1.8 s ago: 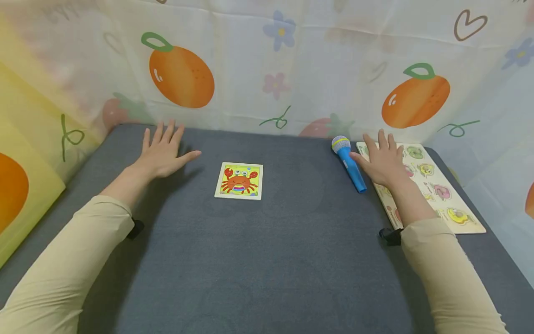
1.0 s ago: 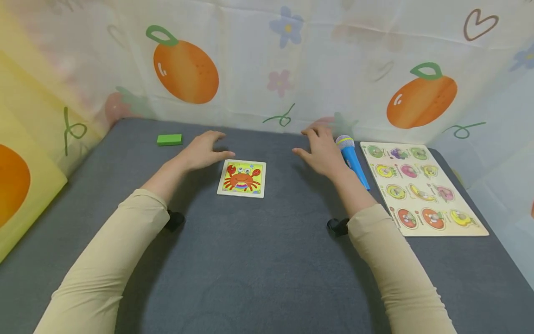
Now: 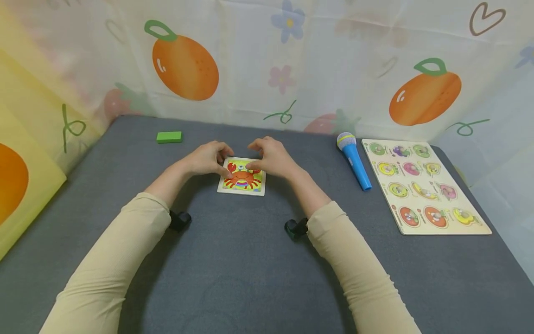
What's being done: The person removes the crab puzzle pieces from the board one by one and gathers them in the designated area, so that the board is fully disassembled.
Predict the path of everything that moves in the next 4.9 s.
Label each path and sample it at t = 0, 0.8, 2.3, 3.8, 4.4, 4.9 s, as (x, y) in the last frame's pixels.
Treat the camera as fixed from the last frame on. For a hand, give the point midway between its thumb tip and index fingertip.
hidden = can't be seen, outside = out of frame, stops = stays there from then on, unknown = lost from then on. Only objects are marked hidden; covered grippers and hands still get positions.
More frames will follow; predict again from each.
right hand: (242, 157) (227, 163) stops

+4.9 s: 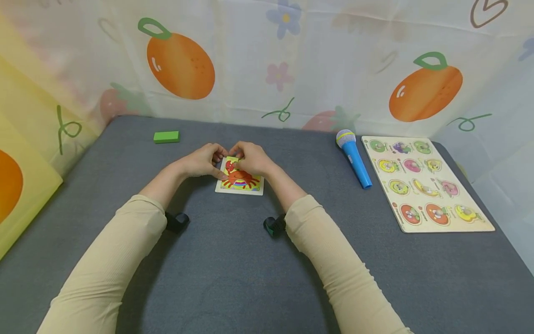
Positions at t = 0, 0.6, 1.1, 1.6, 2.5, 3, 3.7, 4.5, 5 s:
corner jigsaw piece with large red claw: (230, 163) (231, 163) (231, 160) (246, 151) (276, 143) (281, 145) stops
right hand: (227, 160) (228, 158) (227, 155) (242, 147) (271, 141) (279, 142) (280, 145) (281, 146) (278, 140)

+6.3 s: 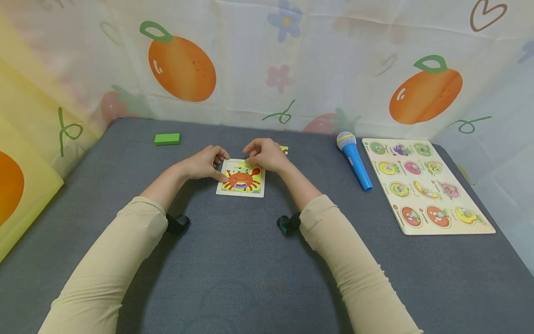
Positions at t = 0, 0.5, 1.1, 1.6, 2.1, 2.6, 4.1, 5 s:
yellow jigsaw piece with crab eyes: (242, 167) (242, 167) (242, 167) (242, 167) (242, 167) (243, 165) (242, 165) (271, 146)
right hand: (240, 157) (234, 166) (233, 168) (233, 169) (234, 170) (233, 170) (236, 163) (267, 144)

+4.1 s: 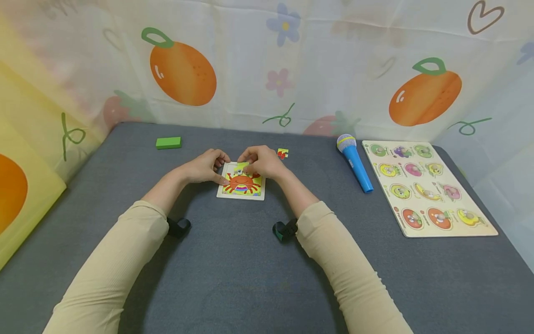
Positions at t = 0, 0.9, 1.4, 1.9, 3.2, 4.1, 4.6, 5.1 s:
yellow jigsaw piece with crab eyes: (243, 168) (271, 149) (288, 145) (297, 145) (298, 152) stops
right hand: (236, 166) (267, 147) (286, 143) (296, 143) (298, 151) (297, 149) (276, 151) (254, 166)

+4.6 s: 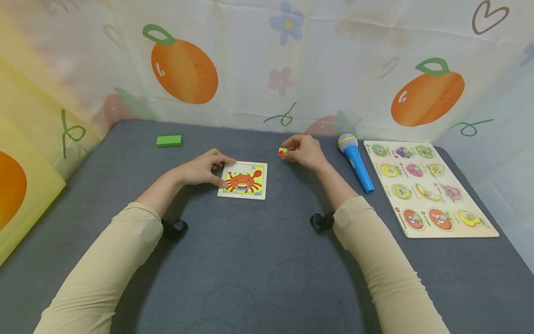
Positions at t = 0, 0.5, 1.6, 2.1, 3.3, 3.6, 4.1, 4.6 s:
right hand: (278, 151) (255, 165) (249, 175) (250, 176) (249, 172) (250, 171) (251, 171) (251, 166)

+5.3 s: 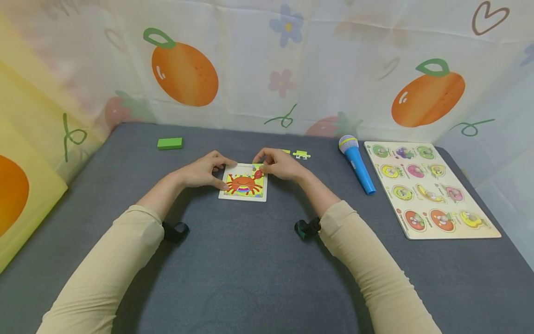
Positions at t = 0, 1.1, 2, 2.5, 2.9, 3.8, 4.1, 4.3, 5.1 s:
corner jigsaw piece with small red claw: (259, 172) (259, 169) (312, 149) (318, 156) stops
right hand: (252, 166) (253, 162) (304, 144) (313, 154) (312, 154) (312, 155) (311, 151) (296, 149) (243, 167)

